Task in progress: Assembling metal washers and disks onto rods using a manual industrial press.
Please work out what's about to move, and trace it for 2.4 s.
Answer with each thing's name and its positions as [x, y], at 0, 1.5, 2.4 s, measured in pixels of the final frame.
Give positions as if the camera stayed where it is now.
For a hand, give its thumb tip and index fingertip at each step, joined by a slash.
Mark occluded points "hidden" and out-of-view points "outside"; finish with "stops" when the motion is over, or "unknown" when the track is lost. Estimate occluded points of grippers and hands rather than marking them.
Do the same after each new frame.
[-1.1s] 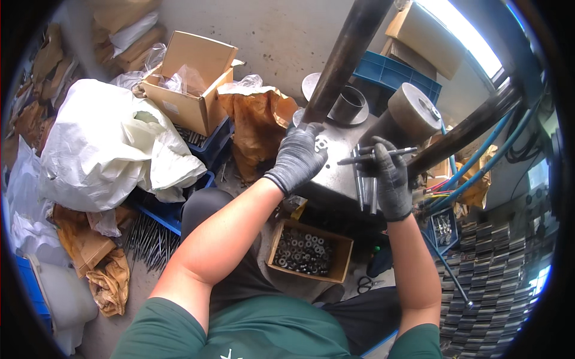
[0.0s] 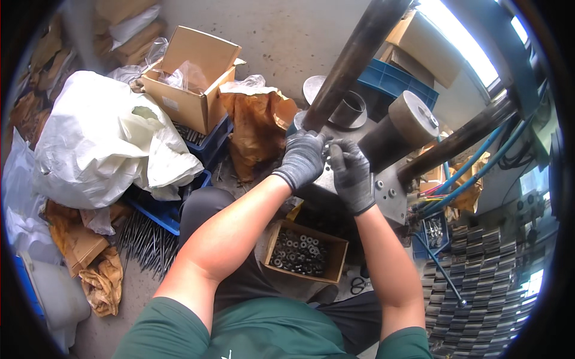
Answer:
steel rod: [329, 149] [359, 235] [385, 205]
round slotted metal disk: [321, 146] [357, 264] [372, 224]
blue press lever: [440, 267] [440, 261] [453, 266]
left hand: [325, 155]/[328, 137] [366, 249]/[364, 252] [377, 226]/[381, 217]
right hand: [334, 146]/[330, 144] [445, 287]/[446, 277] [447, 275]/[451, 267]

